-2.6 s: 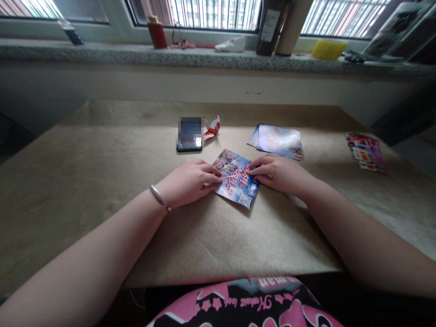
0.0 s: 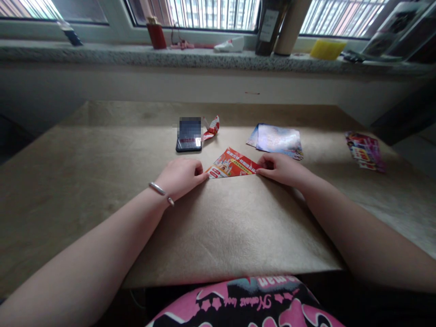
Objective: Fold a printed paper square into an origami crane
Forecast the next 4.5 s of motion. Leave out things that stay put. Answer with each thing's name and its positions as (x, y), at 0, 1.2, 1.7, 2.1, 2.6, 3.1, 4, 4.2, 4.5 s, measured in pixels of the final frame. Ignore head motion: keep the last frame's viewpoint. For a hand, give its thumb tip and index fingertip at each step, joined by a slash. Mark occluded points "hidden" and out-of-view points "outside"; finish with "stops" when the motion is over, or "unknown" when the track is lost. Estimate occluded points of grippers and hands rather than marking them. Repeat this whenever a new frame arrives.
left hand: (208, 174)/(199, 178) (206, 177)/(206, 177) (213, 182)/(216, 180) (215, 187)/(212, 189) (222, 196)/(223, 187) (221, 180)/(213, 186) (217, 175)/(211, 176) (216, 174)/(212, 175) (214, 172)/(211, 172)
right hand: (257, 171)/(259, 171) (256, 179)/(250, 181) (248, 181)/(247, 183) (246, 186)/(248, 187) (244, 185)/(246, 186) (246, 186)/(247, 185) (243, 181)/(236, 181) stops

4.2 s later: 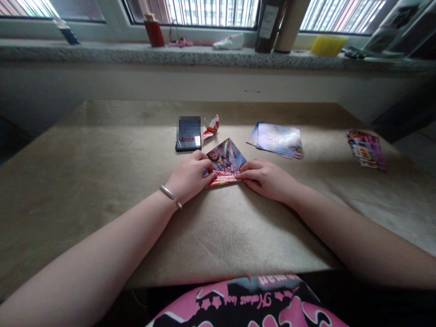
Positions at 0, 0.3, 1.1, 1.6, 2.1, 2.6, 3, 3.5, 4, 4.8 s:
left hand: (217, 174)/(212, 174) (214, 172)/(211, 172) (220, 182)/(217, 176) (220, 180)/(217, 175) (222, 179)/(219, 175) (221, 178)/(219, 173) (223, 182)/(222, 174) (225, 183)/(228, 172) (231, 191)/(234, 173) (226, 191)/(236, 177)
right hand: (244, 181)/(235, 181) (244, 180)/(235, 179) (247, 176)/(237, 174) (247, 177)/(237, 174) (247, 176)/(237, 174) (246, 176)/(237, 175) (246, 177)/(239, 175) (248, 175)/(244, 177) (248, 176)/(245, 178) (247, 179)/(240, 180)

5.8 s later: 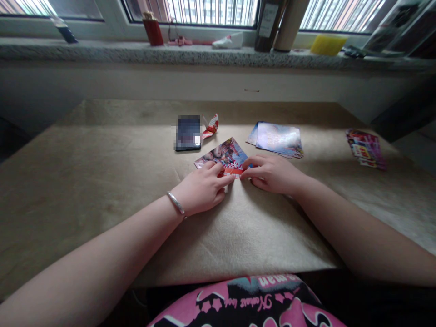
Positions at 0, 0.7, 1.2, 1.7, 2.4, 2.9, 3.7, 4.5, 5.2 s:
left hand: (224, 188)/(233, 180) (225, 188)/(234, 179) (225, 188)/(234, 179) (225, 188)/(234, 179) (226, 188)/(236, 178) (226, 188)/(236, 178) (219, 187)/(226, 183) (210, 190)/(211, 190) (218, 189)/(230, 180)
right hand: (252, 177)/(241, 180) (263, 174)/(252, 178) (271, 173)/(260, 178) (276, 172)/(269, 178) (252, 178)/(244, 180) (245, 180)/(236, 180) (246, 180)/(238, 180) (247, 180)/(239, 181) (241, 181)/(233, 181)

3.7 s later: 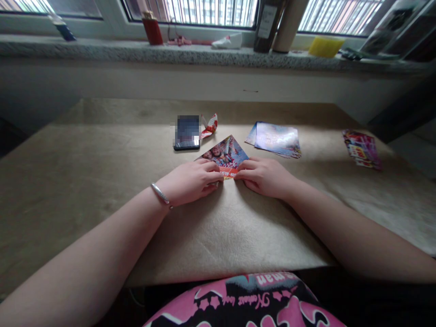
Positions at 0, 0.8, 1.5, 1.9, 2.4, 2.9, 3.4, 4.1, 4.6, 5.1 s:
blue and red printed paper square: (227, 157) (227, 159) (226, 158) (226, 158) (227, 160) (228, 161) (229, 161) (235, 164) (239, 179) (239, 183)
left hand: (216, 186)/(224, 182) (208, 188)/(209, 189) (215, 188)/(228, 179) (214, 186)/(223, 181) (209, 185)/(210, 189) (205, 185)/(207, 190) (210, 183)/(208, 186) (220, 191)/(230, 180) (221, 193)/(232, 186) (221, 184)/(226, 184)
right hand: (244, 179)/(236, 179) (245, 179)/(237, 180) (239, 180)/(231, 180) (242, 180)/(232, 180) (251, 177)/(242, 181) (262, 172)/(255, 179) (272, 169)/(264, 177) (256, 167)/(248, 161) (250, 172)/(243, 164) (252, 171)/(247, 172)

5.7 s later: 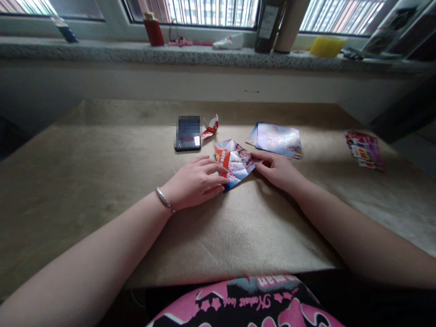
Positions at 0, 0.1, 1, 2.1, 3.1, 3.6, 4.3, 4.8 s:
blue and red printed paper square: (233, 163) (233, 160) (233, 167) (245, 166) (249, 167) (249, 167) (245, 161) (244, 162)
left hand: (224, 187)/(231, 183) (225, 189)/(230, 185) (214, 180)/(217, 178) (218, 185)/(229, 172) (228, 196)/(236, 180) (228, 196)/(239, 181) (227, 196)/(238, 182) (226, 195)/(235, 183)
right hand: (255, 164)/(244, 155) (255, 168)/(243, 155) (246, 183)/(243, 185) (254, 167)/(262, 172) (258, 164)/(262, 168) (259, 163)/(263, 168) (239, 176)/(242, 177) (237, 174)/(243, 175)

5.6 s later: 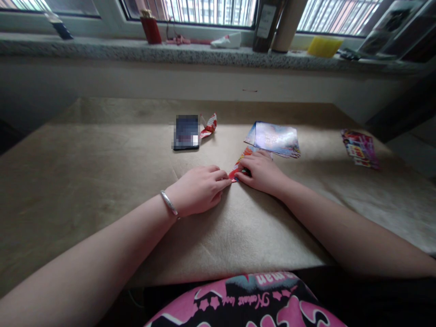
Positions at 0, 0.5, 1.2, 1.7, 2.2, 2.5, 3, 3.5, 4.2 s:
left hand: (222, 190)/(233, 184) (214, 192)/(230, 189) (215, 189)/(226, 188) (219, 186)/(230, 187) (220, 188)/(229, 187) (220, 188)/(228, 187) (215, 187)/(223, 191) (219, 189)/(229, 187) (218, 189)/(228, 186)
right hand: (235, 174)/(242, 174) (235, 175)/(243, 174) (235, 176)/(240, 176) (233, 178)/(239, 176) (232, 177)/(238, 177) (232, 178)/(238, 177) (232, 179)/(239, 177) (235, 178)/(232, 181) (241, 180)/(234, 185)

